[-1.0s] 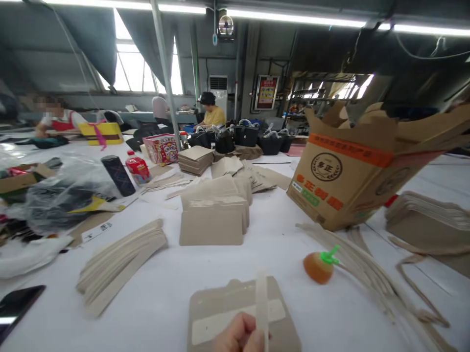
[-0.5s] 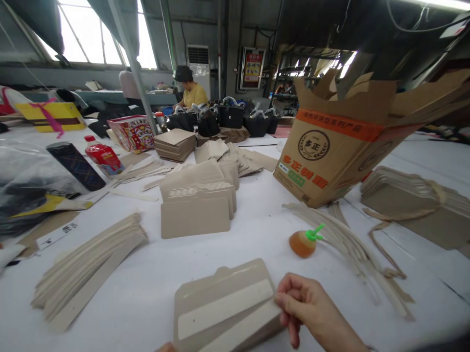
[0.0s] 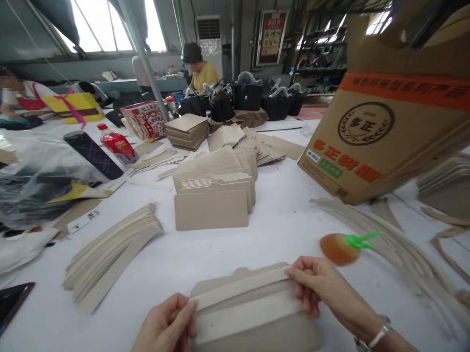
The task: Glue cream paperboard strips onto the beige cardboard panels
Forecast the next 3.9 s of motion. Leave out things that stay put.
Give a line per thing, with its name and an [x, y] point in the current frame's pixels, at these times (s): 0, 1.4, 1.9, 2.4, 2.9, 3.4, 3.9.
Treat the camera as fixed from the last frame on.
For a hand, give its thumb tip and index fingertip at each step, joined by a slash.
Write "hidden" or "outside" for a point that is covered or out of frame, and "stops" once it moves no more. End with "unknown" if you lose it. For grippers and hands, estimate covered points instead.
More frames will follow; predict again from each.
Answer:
right hand: [284, 267]/[296, 282] [286, 266]/[292, 279] [285, 265]/[293, 279] [260, 326]/[255, 275] [264, 326]/[260, 275] unknown

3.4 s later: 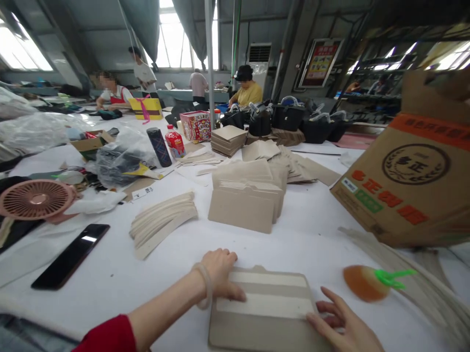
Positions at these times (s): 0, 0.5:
left hand: [245, 302]/[236, 263] [246, 317]/[236, 277]

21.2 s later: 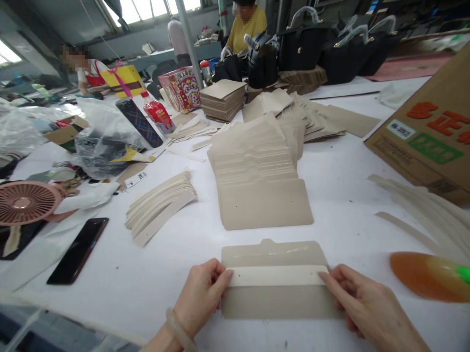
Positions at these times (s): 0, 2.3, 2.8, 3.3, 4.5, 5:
narrow cream paperboard strip: hidden hidden [306, 330] [286, 310] [262, 304] [269, 284]

